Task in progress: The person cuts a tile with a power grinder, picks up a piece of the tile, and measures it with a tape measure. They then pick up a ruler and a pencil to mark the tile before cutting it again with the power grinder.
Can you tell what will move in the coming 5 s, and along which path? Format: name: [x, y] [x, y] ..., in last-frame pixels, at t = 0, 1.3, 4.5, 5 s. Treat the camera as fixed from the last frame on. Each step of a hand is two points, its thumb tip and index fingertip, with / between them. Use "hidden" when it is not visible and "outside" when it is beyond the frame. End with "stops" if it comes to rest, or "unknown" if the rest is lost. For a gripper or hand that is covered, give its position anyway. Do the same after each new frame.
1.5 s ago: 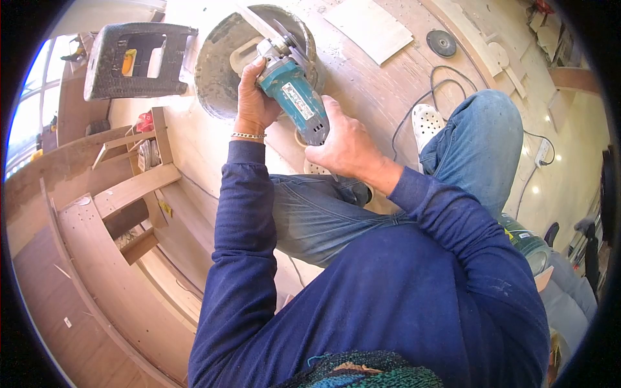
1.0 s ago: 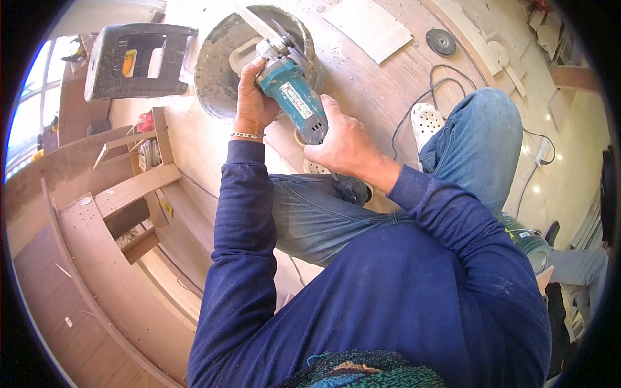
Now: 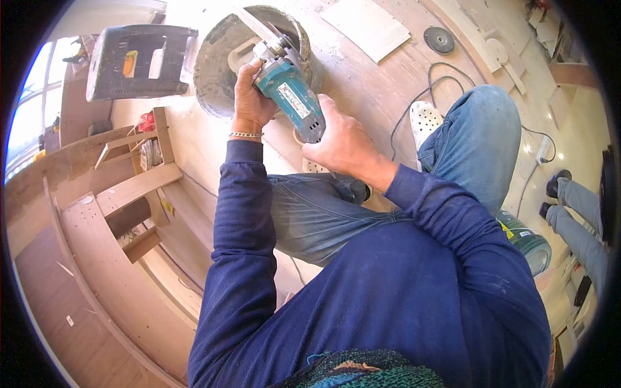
teal angle grinder: [289, 91] [286, 206] [271, 76] [275, 80]
left hand: [255, 60]/[279, 53] [293, 205]/[297, 176] unknown
right hand: [312, 140]/[325, 96] [348, 221]/[319, 175] [284, 118]/[309, 79] [296, 123]/[313, 82]

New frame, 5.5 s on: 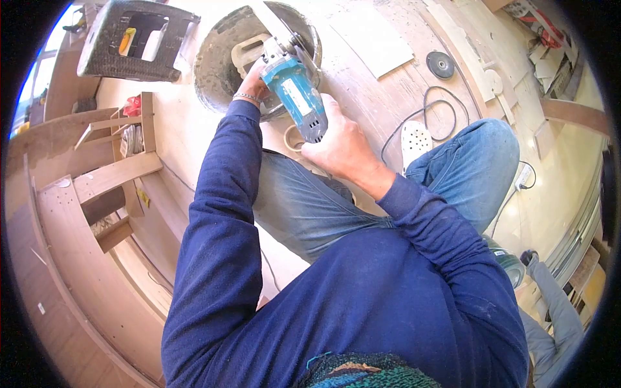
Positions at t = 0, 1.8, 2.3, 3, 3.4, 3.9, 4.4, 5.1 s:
teal angle grinder: [293, 89] [353, 57] [370, 79] [290, 93] [287, 93] [286, 76] [325, 67] [377, 34]
narrow white tile strip: [276, 26] hidden hidden hidden [286, 36] stops
left hand: [281, 59]/[287, 55] [314, 50]/[350, 48] [371, 58]/[391, 54] [271, 68]/[292, 52] [273, 71]/[288, 56] [294, 74]/[309, 57] [325, 67]/[349, 53] [305, 96]/[302, 69]
right hand: [311, 137]/[329, 98] [369, 134]/[399, 69] [416, 164]/[471, 88] [483, 183]/[511, 158] [376, 204]/[412, 107] [326, 152]/[326, 69] [360, 163]/[362, 87] [383, 109]/[397, 44]

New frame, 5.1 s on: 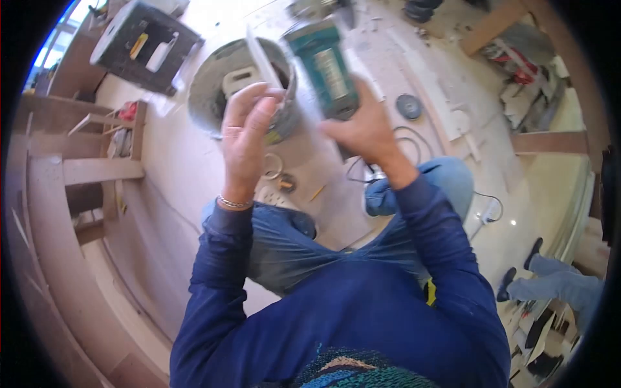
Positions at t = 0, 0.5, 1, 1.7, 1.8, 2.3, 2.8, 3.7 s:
teal angle grinder: [324, 68] [353, 67] [331, 54] [236, 56] [240, 55] [242, 60] [243, 65] [245, 73]
narrow white tile strip: [263, 62] [263, 62] [263, 62] [264, 63] [265, 60] [266, 61] [270, 65] [277, 73]
left hand: [261, 107]/[264, 90] [367, 208]/[407, 185] [221, 37]/[235, 14] [253, 68]/[259, 56] [251, 73]/[257, 63] [257, 76]/[260, 67] [256, 78]/[260, 69] [258, 82]/[263, 72]
right hand: [323, 124]/[342, 76] [339, 96]/[352, 74] [320, 85]/[334, 63] [238, 86]/[258, 59] [240, 85]/[262, 59] [241, 87]/[262, 70] [243, 95]/[260, 76] [246, 103]/[268, 79]

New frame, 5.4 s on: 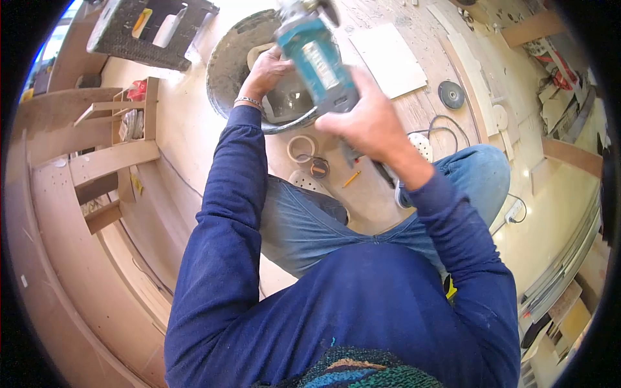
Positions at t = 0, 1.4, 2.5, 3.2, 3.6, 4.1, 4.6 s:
teal angle grinder: [318, 64] [383, 63] [291, 78] [293, 83] [297, 88] [328, 77] [490, 54]
narrow white tile strip: hidden [308, 48] [317, 61] [319, 64] [321, 65] [302, 50] [302, 50]
left hand: [295, 69]/[297, 52] [315, 70]/[301, 43] [300, 73]/[304, 67] [295, 72]/[302, 67] [300, 80]/[305, 67] [306, 70]/[303, 53] [273, 66]/[255, 50]
right hand: [324, 119]/[344, 71] [378, 117]/[387, 76] [294, 123]/[316, 88] [296, 128]/[316, 93] [300, 132]/[320, 97] [328, 133]/[341, 93] [471, 84]/[469, 67]

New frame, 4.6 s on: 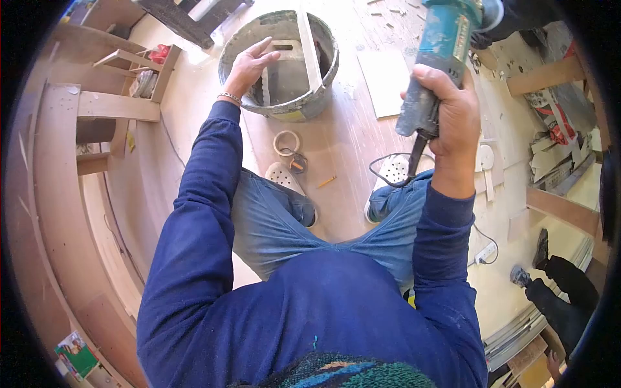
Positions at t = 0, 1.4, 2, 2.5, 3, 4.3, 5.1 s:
teal angle grinder: [443, 47] [396, 94] [404, 94] [387, 108] [393, 117] stops
left hand: [278, 53]/[269, 39] [313, 92]/[310, 78] [357, 98]/[366, 96] [389, 125]/[393, 109] [382, 181]/[381, 124] [387, 172]/[381, 133] [296, 71]/[288, 49]
right hand: [421, 67]/[427, 61] [376, 121]/[380, 105] [381, 124]/[386, 107] [370, 134]/[384, 113] [392, 129]/[385, 127] [392, 122]/[387, 121] [374, 137]/[394, 137]

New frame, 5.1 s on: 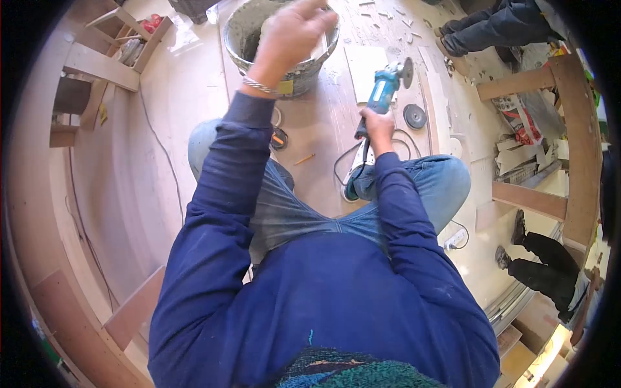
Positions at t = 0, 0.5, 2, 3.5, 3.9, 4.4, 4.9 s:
teal angle grinder: [381, 95] [340, 119] [342, 130] stops
narrow white tile strip: [315, 25] [315, 25] [315, 25] [319, 14] [334, 19] [339, 22] [340, 16]
left hand: [336, 20]/[326, 6] outside [312, 27]/[304, 24] [312, 7]/[324, 16] [312, 15]/[351, 26] [334, 28]/[343, 34] [341, 38]/[346, 42]
right hand: [363, 110]/[380, 114] [334, 139]/[348, 134] [467, 50]/[466, 51] [459, 41]/[463, 40] [442, 38]/[448, 38] [362, 76]/[364, 61] [361, 72]/[366, 58]

